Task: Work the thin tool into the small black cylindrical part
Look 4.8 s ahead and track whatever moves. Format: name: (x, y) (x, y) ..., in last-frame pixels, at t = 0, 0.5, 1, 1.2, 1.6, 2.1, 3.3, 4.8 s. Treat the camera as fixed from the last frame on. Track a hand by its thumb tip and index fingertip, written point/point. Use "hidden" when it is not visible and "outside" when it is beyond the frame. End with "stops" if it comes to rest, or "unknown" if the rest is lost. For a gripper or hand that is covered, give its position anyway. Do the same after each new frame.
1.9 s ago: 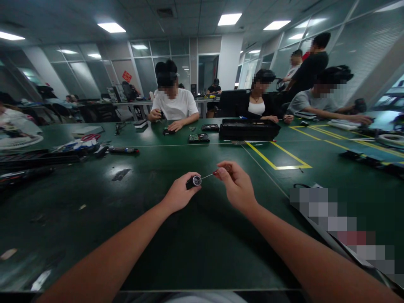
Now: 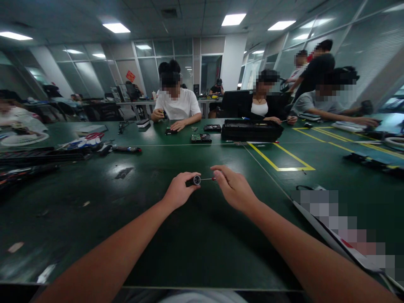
right hand: (216, 174)/(209, 170) (213, 177)/(209, 169) (215, 175)/(211, 167) (216, 176)/(213, 170) (226, 163)/(221, 169) (220, 166)/(218, 171) (216, 173)/(211, 171) (221, 166)/(218, 171)

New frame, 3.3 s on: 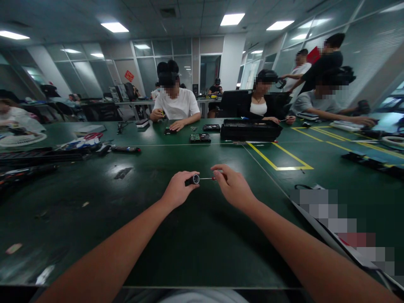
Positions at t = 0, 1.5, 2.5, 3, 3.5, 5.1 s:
thin red-handled screwdriver: (213, 178) (215, 172) (214, 178) (214, 177) (220, 172) (220, 165)
left hand: (197, 185)/(200, 173) (200, 186)/(202, 174) (199, 186)/(201, 175) (199, 187)/(201, 175) (198, 185)/(202, 174) (202, 186)/(202, 182)
right hand: (215, 172)/(211, 171) (220, 165)/(217, 170) (214, 172)/(211, 174) (217, 170)/(212, 168) (229, 160)/(225, 167) (224, 164)/(220, 163)

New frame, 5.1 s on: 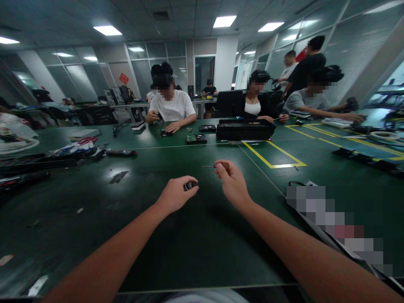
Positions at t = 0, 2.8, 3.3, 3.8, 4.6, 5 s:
thin red-handled screwdriver: (215, 166) (212, 170) (212, 171) (214, 167) (208, 174) (206, 176)
right hand: (218, 165)/(214, 164) (214, 166)/(212, 169) (214, 167)/(212, 169) (215, 167)/(214, 166) (213, 168)/(210, 169) (210, 172)/(206, 172)

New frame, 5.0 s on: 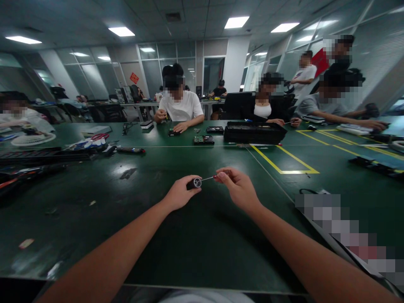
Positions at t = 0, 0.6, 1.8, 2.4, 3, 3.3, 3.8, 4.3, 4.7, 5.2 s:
small round metal insert: (198, 183) (197, 180) (197, 184) (197, 184) (196, 183) (195, 183) (198, 182) (199, 183) (200, 187) (208, 191)
right hand: (219, 173)/(215, 173) (220, 172)/(216, 174) (214, 180)/(211, 173) (218, 175)/(213, 173) (215, 178)/(211, 180) (214, 180)/(211, 179) (224, 168)/(221, 174) (225, 167)/(221, 171) (220, 171)/(217, 176) (225, 169)/(222, 172)

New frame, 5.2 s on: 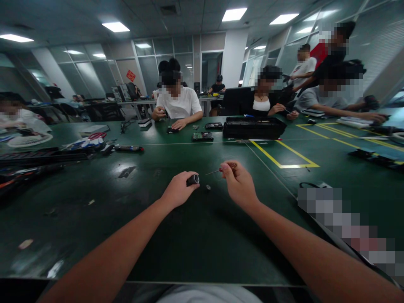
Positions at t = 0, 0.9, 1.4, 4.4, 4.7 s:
small black cylindrical part: (193, 180) (205, 188) (185, 175) hidden hidden
small round metal insert: (208, 188) (209, 191) (180, 175) hidden hidden
left hand: (198, 185)/(199, 176) (211, 193)/(210, 186) (190, 178)/(191, 176) unknown
right hand: (224, 165)/(221, 167) (227, 163)/(222, 164) (226, 163)/(221, 165) (218, 167)/(215, 170) (217, 170)/(214, 167)

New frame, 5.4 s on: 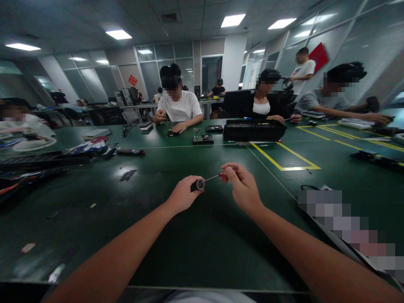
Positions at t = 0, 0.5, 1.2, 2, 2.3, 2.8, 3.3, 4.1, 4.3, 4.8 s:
thin red-handled screwdriver: (219, 175) (214, 178) (215, 179) (215, 180) (214, 181) (214, 182) (215, 179) (218, 173) stops
right hand: (226, 168)/(220, 169) (216, 173)/(217, 180) (217, 172)/(213, 180) (216, 177)/(210, 169) (217, 173)/(211, 173) (218, 174)/(212, 172) (219, 172)/(214, 176) (224, 166)/(221, 169) (221, 168)/(218, 171) (222, 170)/(220, 171)

